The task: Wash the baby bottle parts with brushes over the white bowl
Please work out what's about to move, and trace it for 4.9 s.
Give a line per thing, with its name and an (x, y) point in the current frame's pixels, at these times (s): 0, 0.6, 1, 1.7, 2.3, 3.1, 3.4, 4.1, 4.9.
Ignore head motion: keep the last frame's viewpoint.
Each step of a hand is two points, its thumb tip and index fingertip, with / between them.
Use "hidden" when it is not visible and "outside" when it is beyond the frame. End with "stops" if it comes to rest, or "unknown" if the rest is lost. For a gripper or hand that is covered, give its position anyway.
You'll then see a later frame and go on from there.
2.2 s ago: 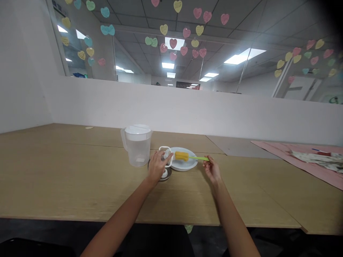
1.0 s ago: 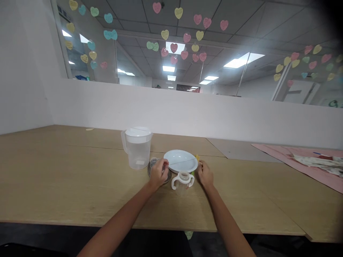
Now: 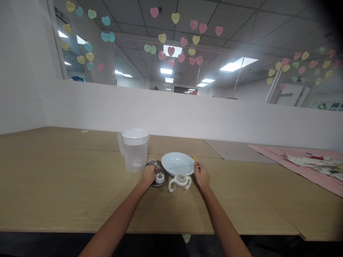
clear straw insert with white weight: (155, 167) (155, 160) (161, 162) (165, 163) (164, 165) (174, 161) (177, 162) (179, 163) (172, 161)
left hand: (155, 172)/(156, 172) (155, 161)/(158, 160) (167, 162)/(167, 159) (165, 165)/(169, 161) (166, 165)/(167, 164) (176, 163)/(177, 162) (179, 164)/(180, 164) (179, 163)/(183, 164) (172, 163)/(175, 160)

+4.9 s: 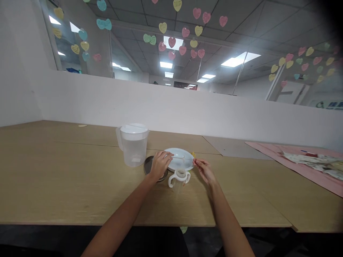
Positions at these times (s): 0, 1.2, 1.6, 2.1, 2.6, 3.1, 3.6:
left hand: (172, 159)/(175, 155) (167, 157)/(170, 157) (168, 158)/(172, 154) (171, 160)/(172, 159) (171, 160)/(173, 160) (170, 161)/(172, 162) (169, 159)/(170, 159)
right hand: (197, 161)/(197, 160) (200, 159)/(200, 158) (205, 158)/(206, 158) (203, 158)/(204, 158) stops

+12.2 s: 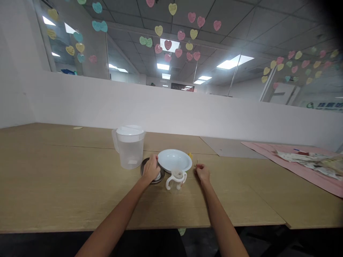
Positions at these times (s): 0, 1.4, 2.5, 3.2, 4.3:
thin wire straw brush: (196, 165) (182, 163) stops
white collar ring with nipple: (158, 176) (176, 164) stops
left hand: (156, 166)/(159, 160) (172, 164)/(173, 159) (176, 163)/(176, 162) (175, 164)/(174, 165) (177, 165)/(177, 160)
right hand: (198, 169)/(197, 166) (183, 165)/(181, 161) (181, 163)/(181, 156) (179, 164)/(178, 162) (180, 162)/(180, 162)

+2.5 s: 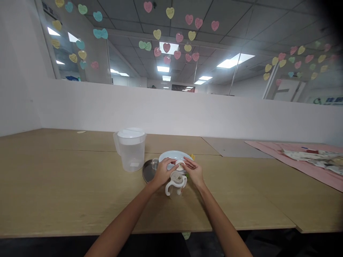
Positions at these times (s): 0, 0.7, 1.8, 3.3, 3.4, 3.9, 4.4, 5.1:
left hand: (178, 165)/(178, 164) (177, 166)/(176, 167) (179, 167)/(179, 162) (179, 168)/(177, 157) (179, 167)/(178, 158) (177, 167)/(177, 172) (177, 166)/(176, 174) (178, 170)/(175, 160)
right hand: (183, 164)/(183, 158) (181, 165)/(180, 164) (182, 164)/(182, 163) (183, 165)/(182, 161) (182, 167)/(182, 161) (181, 168)/(179, 165) (183, 167)/(180, 166) (188, 162)/(188, 161)

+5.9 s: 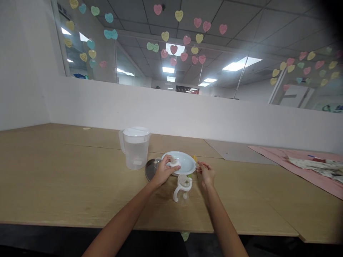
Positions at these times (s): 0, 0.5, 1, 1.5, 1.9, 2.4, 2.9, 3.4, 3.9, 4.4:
white collar ring with nipple: (174, 163) (184, 175) (185, 173) (183, 173) stops
left hand: (179, 166)/(173, 161) (189, 182)/(188, 172) (184, 179)/(186, 168) (186, 179)/(182, 169) (182, 175)/(185, 169) (185, 178)/(181, 170) (182, 175)/(182, 169) (184, 176)/(183, 168) (183, 177)/(182, 164) (182, 176)/(180, 163)

